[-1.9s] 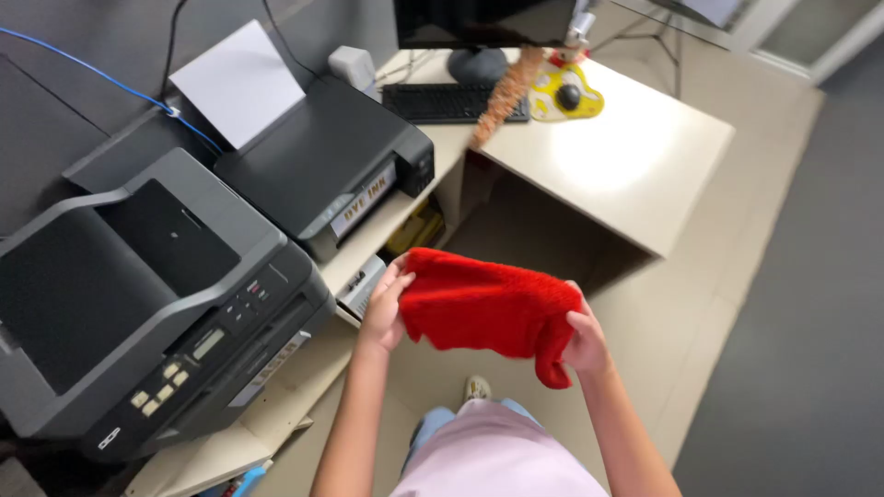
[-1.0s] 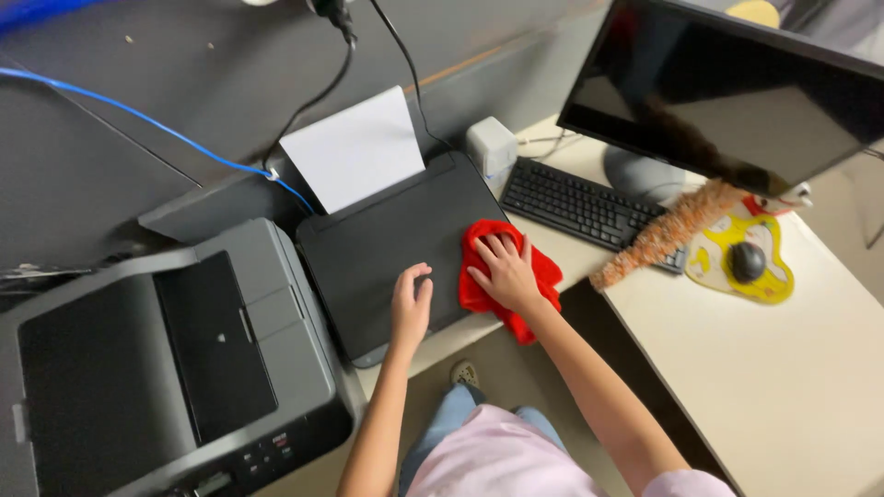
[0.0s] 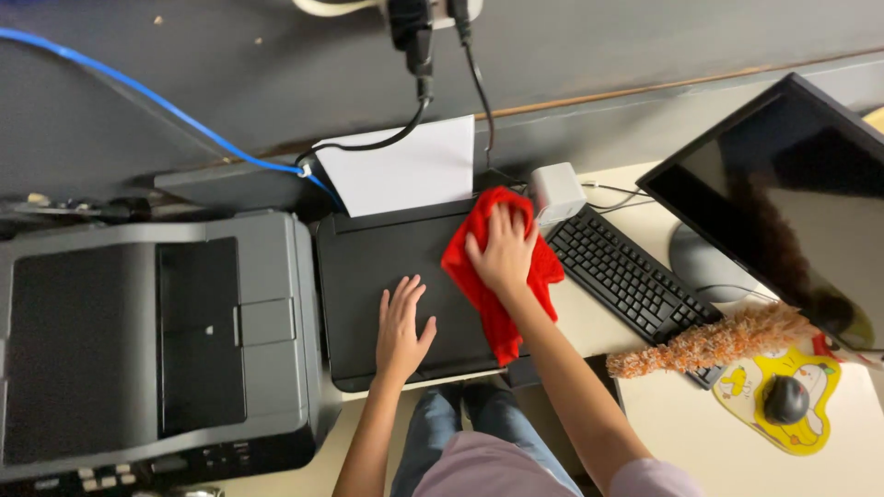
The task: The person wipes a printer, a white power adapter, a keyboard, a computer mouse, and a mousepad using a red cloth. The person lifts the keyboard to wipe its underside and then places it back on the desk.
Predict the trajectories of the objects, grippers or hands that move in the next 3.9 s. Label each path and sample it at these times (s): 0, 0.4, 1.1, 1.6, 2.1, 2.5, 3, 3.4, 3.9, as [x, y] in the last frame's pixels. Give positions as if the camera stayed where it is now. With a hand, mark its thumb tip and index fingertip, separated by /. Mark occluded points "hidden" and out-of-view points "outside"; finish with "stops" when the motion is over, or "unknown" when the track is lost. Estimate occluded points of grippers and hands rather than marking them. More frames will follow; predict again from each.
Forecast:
red cloth: [501, 265] [465, 269] [394, 277] [427, 279] [422, 339] [409, 292] [481, 288] [493, 290] [403, 316]
left hand: [432, 318]/[421, 286] [381, 309]/[355, 292] [361, 322]/[338, 300] [371, 332]/[349, 307] [369, 337]/[349, 316] [417, 341]/[388, 308] [425, 348]/[395, 316] [407, 349]/[380, 319] [382, 339]/[357, 321]
right hand: [470, 237]/[496, 203] [424, 243]/[451, 210] [341, 273]/[348, 235] [386, 275]/[374, 241] [370, 364]/[353, 330] [356, 287]/[359, 251] [445, 263]/[458, 231] [460, 258]/[485, 231] [355, 327]/[350, 296]

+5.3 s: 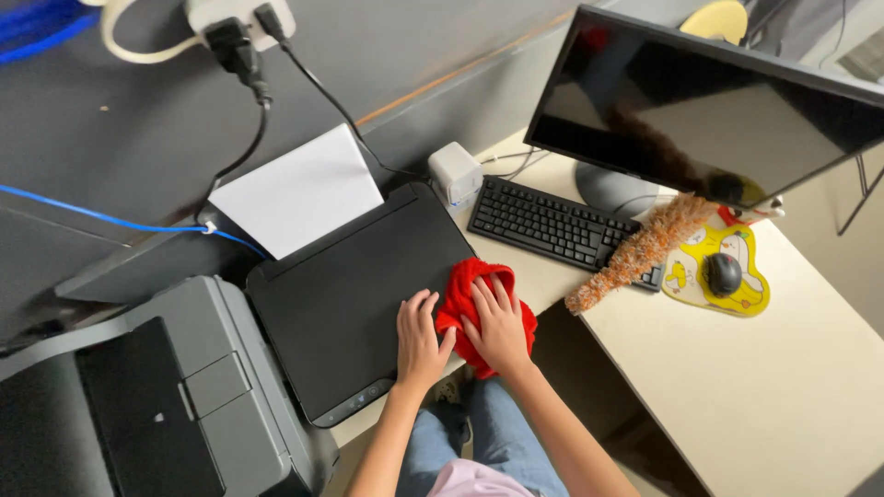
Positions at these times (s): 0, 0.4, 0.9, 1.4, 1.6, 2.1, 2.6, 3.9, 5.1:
red cloth: [485, 313] [511, 314] [525, 332] [513, 310] [508, 322] [497, 347] [492, 350] [347, 385] [388, 351]
left hand: [454, 327]/[436, 298] [526, 327]/[503, 288] [531, 324]/[511, 286] [491, 315]/[485, 292] [500, 332]/[488, 306] [494, 377]/[482, 349] [452, 402]/[436, 375] [281, 456]/[233, 435] [313, 358]/[313, 358]
right hand: [464, 319]/[475, 285] [512, 325]/[516, 298] [529, 324]/[512, 319] [498, 350]/[506, 320] [496, 350]/[509, 311] [488, 355]/[485, 346] [490, 364]/[488, 344] [338, 378]/[334, 379] [378, 347]/[398, 329]

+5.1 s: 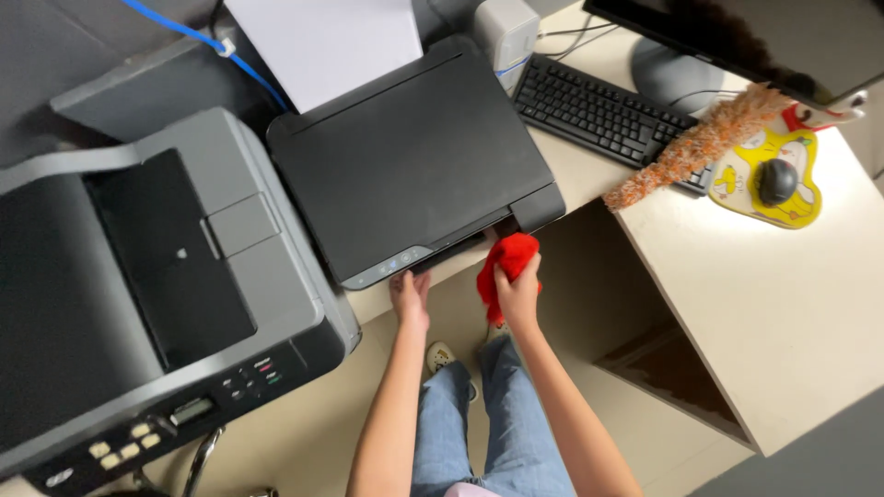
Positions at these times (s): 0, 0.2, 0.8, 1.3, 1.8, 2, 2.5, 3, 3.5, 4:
red cloth: [507, 271] [496, 249] [500, 265] [467, 279] [498, 272] [486, 295] [502, 311] [527, 270] [471, 260] [453, 295]
black printer output tray: [447, 254] [458, 267] [459, 274] [467, 276] [473, 280] [472, 277] [456, 253] [455, 254] [439, 277] [420, 304]
left hand: [408, 272]/[407, 273] [431, 300]/[434, 296] [440, 309]/[442, 303] [427, 317]/[442, 309] [436, 301]/[457, 298] [440, 296]/[448, 293] [452, 268]/[409, 285] [455, 271]/[411, 288] [448, 314]/[401, 309] [415, 353]/[387, 322]
right hand: [497, 266]/[519, 248] [476, 271]/[500, 241] [448, 250]/[468, 235] [424, 306]/[434, 285] [475, 303]/[485, 283] [472, 340]/[468, 311] [509, 313]/[510, 294] [536, 272]/[535, 257] [454, 292]/[456, 264] [447, 317]/[437, 301]

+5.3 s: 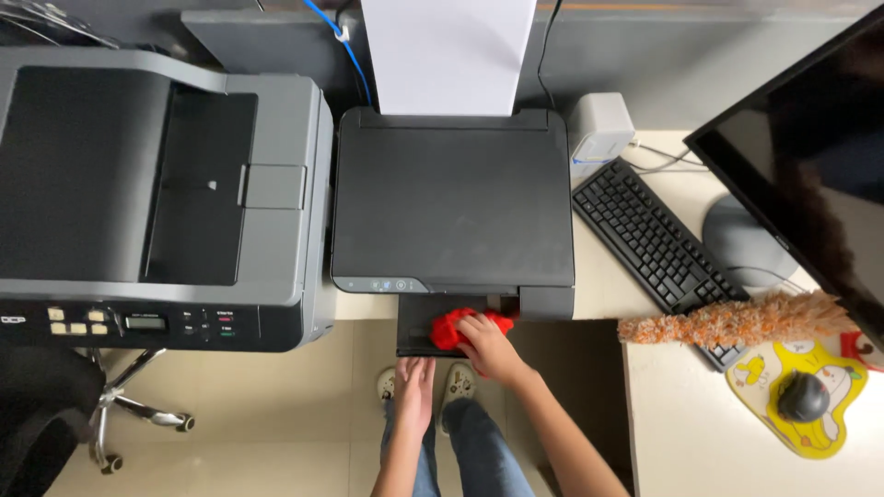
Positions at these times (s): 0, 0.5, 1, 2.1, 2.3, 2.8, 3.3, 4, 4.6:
red cloth: [467, 329] [493, 342] [436, 327] [421, 330] [477, 311] [559, 290] [577, 347] [488, 249] [417, 281]
black printer scanner lid: [453, 204] [453, 204] [453, 204] [453, 204] [453, 204] [476, 273] [474, 246] [418, 150] [419, 136]
left hand: [419, 360]/[416, 353] [417, 355]/[412, 363] [423, 320]/[422, 316] [381, 384]/[376, 370] [436, 363]/[434, 349] [486, 349]/[484, 339] [477, 316]/[468, 312] [416, 156]/[395, 157] [415, 143]/[399, 142]
right hand: [460, 347]/[457, 329] [492, 365]/[491, 343] [432, 353]/[430, 327] [367, 346]/[365, 327] [431, 293]/[434, 283] [553, 238]/[565, 221] [590, 326]/[598, 319] [440, 197]/[461, 195] [341, 299]/[341, 277]

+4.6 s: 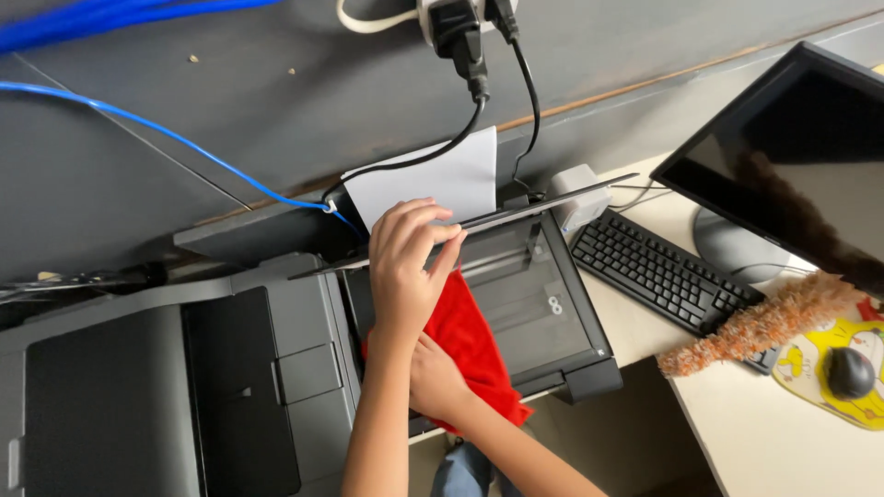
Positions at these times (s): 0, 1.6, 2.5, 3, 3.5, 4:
red cloth: [459, 348] [447, 329] [583, 392] [622, 372] [666, 284] [622, 233]
white box-shaped power adapter: [579, 197] [579, 197] [579, 197] [579, 197] [581, 228] [590, 242]
black printer scanner lid: [467, 228] [490, 236] [489, 322] [486, 334] hidden hidden
left hand: [461, 232]/[449, 235] [480, 255]/[473, 252] [504, 394]/[499, 394] [517, 411]/[512, 390] [599, 259]/[577, 196] [606, 245]/[600, 198]
right hand: [388, 377]/[385, 354] [378, 331]/[382, 304] [598, 347]/[601, 325] [652, 336]/[648, 321] [685, 272]/[674, 253] [618, 232]/[610, 209]

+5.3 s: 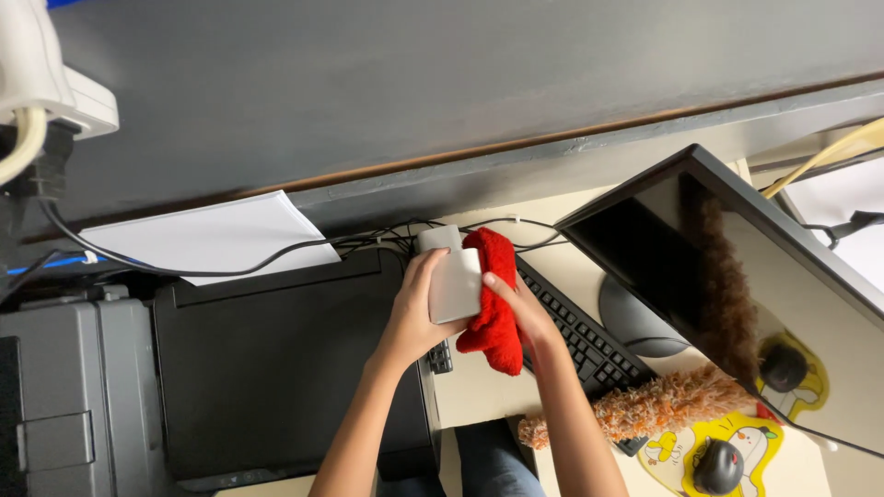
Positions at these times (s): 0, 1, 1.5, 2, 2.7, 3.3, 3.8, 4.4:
red cloth: [493, 300] [493, 284] [465, 283] [468, 280] [460, 268] [471, 292] [445, 299] [476, 315]
white box-shaped power adapter: [454, 286] [452, 280] [431, 264] [428, 270] [427, 257] [432, 267] [374, 299] [358, 292]
left hand: [470, 318]/[446, 249] [436, 280]/[435, 265] [415, 269]/[427, 266] [418, 278]/[413, 274] [422, 269]/[421, 261] [448, 286]/[407, 259] [396, 317]/[330, 265] [383, 320]/[369, 249]
right hand: [496, 269]/[487, 261] [498, 265]/[498, 255] [435, 342]/[430, 300] [466, 260]/[461, 242] [472, 236]/[459, 227] [477, 273]/[480, 256] [438, 296]/[436, 278] [480, 304]/[483, 283]

